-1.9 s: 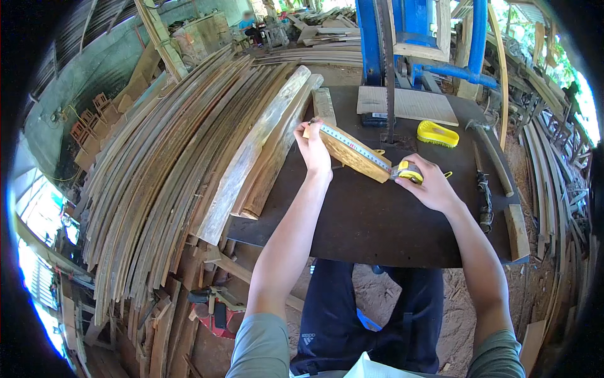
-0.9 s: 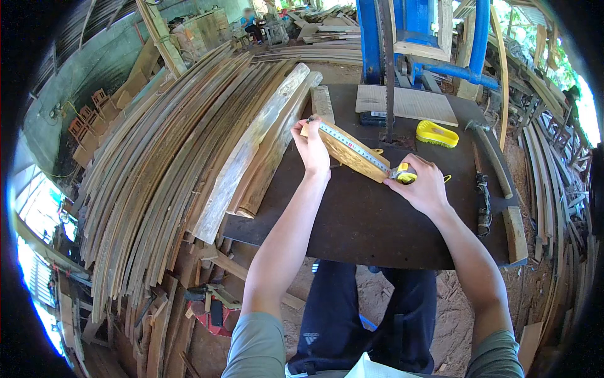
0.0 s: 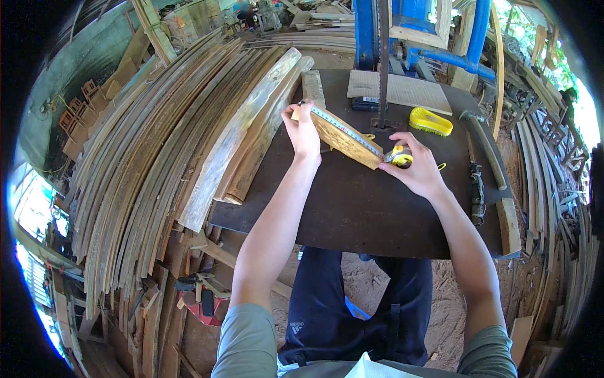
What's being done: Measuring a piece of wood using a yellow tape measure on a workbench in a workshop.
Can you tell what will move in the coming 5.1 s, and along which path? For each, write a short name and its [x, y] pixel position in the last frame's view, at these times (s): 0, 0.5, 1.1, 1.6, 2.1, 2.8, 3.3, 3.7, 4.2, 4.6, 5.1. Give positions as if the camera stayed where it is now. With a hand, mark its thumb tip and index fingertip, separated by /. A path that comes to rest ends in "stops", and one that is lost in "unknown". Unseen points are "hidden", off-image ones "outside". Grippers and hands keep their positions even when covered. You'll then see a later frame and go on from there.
left hand: [309, 101]/[299, 106] [310, 102]/[299, 107] [309, 100]/[300, 107] [310, 99]/[299, 107] [307, 98]/[298, 108] [289, 98]/[302, 94] [294, 94]/[308, 94] [296, 98]/[309, 96] [306, 97]/[317, 95] [306, 99]/[315, 98] [301, 102]/[312, 100]
right hand: [384, 165]/[393, 145] [390, 168]/[389, 150] [391, 166]/[395, 154] [391, 167]/[396, 140] [392, 171]/[401, 150] [394, 161]/[401, 142] [394, 160]/[396, 135] [392, 162]/[394, 138] [395, 159]/[395, 137] [396, 159]/[395, 136] [403, 160]/[401, 130]

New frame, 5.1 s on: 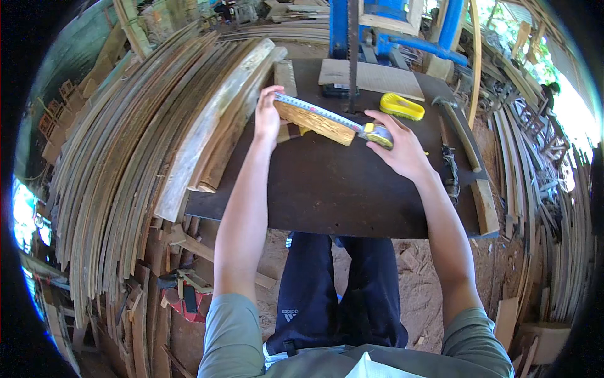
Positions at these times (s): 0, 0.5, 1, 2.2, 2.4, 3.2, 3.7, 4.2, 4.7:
short rough piece of wood: [314, 123] [319, 121] [316, 122] [318, 123] [319, 122] [323, 117] [325, 117] [326, 125] [324, 125]
left hand: [271, 92]/[282, 89] [275, 92]/[282, 89] [272, 90]/[278, 89] [274, 90]/[277, 89] [274, 90]/[279, 90] [281, 94]/[284, 78] [286, 93]/[284, 83] [285, 95]/[282, 96] [284, 98]/[283, 98]
right hand: [372, 144]/[369, 114] [374, 143]/[375, 124] [371, 146]/[372, 127] [369, 148]/[372, 130] [367, 145]/[372, 122] [370, 138]/[377, 125] stops

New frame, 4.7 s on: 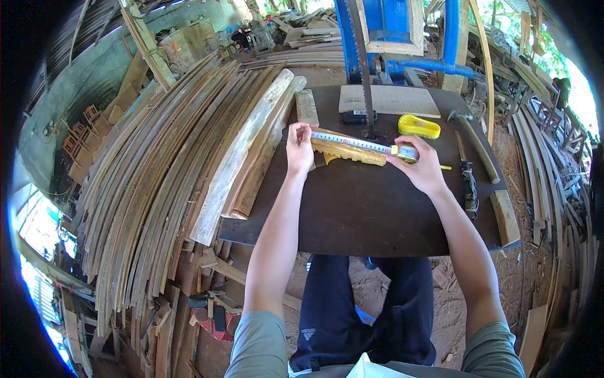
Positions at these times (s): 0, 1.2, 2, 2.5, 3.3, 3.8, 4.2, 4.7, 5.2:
short rough piece of wood: [348, 149] [352, 146] [361, 145] [360, 146] [363, 146] stops
yellow tape measure: [405, 153] [407, 152] [420, 142] [419, 143] [421, 146] stops
left hand: [308, 126]/[307, 126] [312, 122]/[307, 127] [320, 135]/[321, 128] [317, 135]/[319, 129] [324, 135]/[325, 128] [325, 131]/[327, 126] [330, 134]/[328, 127] [326, 132]/[323, 129] [331, 129]/[328, 128]
right hand: [390, 160]/[399, 144] [394, 159]/[402, 144] [404, 146]/[417, 135] [403, 145]/[416, 137] [408, 148]/[420, 141] [412, 139]/[419, 141] stops

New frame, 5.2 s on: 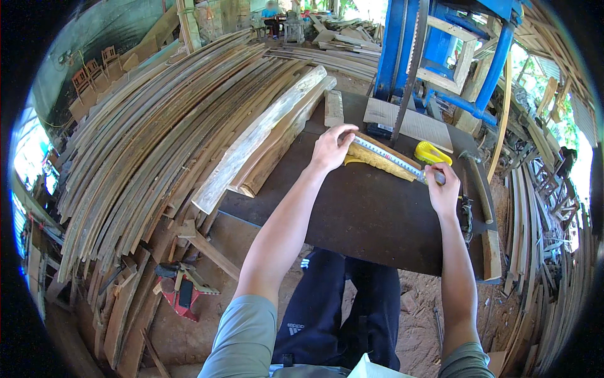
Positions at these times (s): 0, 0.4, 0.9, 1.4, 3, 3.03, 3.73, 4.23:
short rough piece of wood: [382, 158] [378, 159] [379, 159] [377, 160] [408, 157] [407, 156] [375, 165] [346, 155]
yellow tape measure: [435, 176] [433, 177] [432, 177] [432, 177] [437, 161] [436, 161] [398, 180] [392, 179]
left hand: [355, 136]/[352, 134] [340, 134]/[340, 133] [345, 136]/[343, 134] [344, 135]/[342, 134] [422, 167]/[426, 149] [421, 166]/[424, 148] [389, 173]/[395, 146] [341, 115]/[342, 108]
right hand: [428, 168]/[433, 171] [425, 169]/[429, 169] [423, 170]/[428, 172] [421, 170]/[427, 170] [434, 172]/[437, 147] [432, 172]/[435, 146] [387, 191]/[387, 166] [383, 189]/[384, 167]

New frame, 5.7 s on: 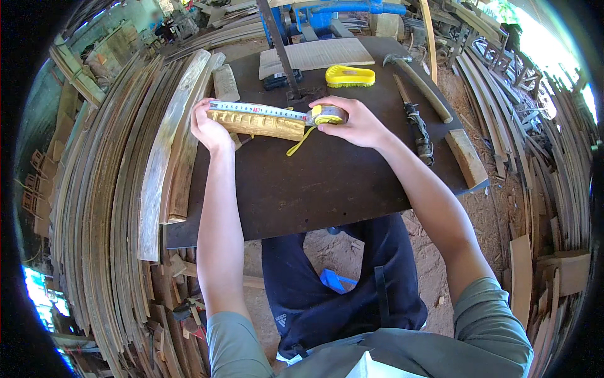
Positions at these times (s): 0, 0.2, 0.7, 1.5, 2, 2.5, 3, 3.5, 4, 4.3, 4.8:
yellow tape measure: [327, 116] [328, 117] [324, 129] [327, 127] [326, 128] [325, 127] [325, 131] [321, 127] [327, 116] [326, 114] [334, 103]
right hand: [320, 130]/[311, 109] [318, 135]/[309, 112] [312, 150]/[301, 115] [316, 148]/[306, 115] [316, 149]/[306, 115] [315, 150]/[305, 115] [314, 153]/[305, 116] [310, 146]/[304, 112] [312, 127]/[316, 113] [312, 124]/[315, 111] [322, 106]/[320, 93]

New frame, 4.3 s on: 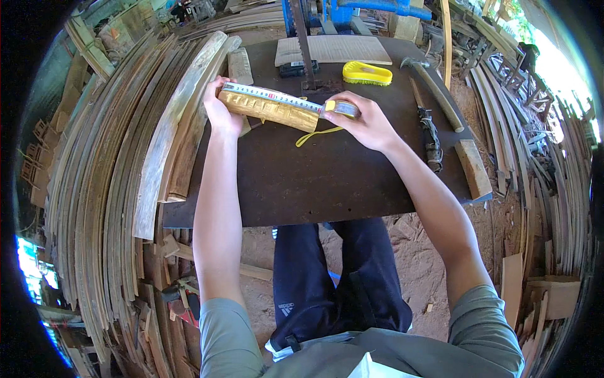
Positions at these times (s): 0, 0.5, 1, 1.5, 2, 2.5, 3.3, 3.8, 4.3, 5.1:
short rough piece of wood: [268, 108] [275, 100] [340, 106] [321, 96] [271, 105] [284, 106] [293, 108] stops
yellow tape measure: [341, 109] [352, 98] [386, 77] [359, 89] [338, 108] [355, 103] [364, 97] [363, 100] stops
left hand: [216, 78]/[222, 78] [212, 67]/[233, 60] [351, 51]/[351, 43] [330, 57]/[326, 49] [217, 75]/[223, 70] [233, 79]/[246, 74] [246, 96]/[248, 99] stops
right hand: [326, 117]/[330, 105] [340, 99]/[338, 87] [396, 75]/[369, 57] [346, 92]/[337, 81] [319, 120]/[325, 108] [336, 115]/[343, 104] [346, 108]/[355, 92] [348, 109]/[353, 96] [347, 109]/[352, 93] [347, 116]/[350, 94]

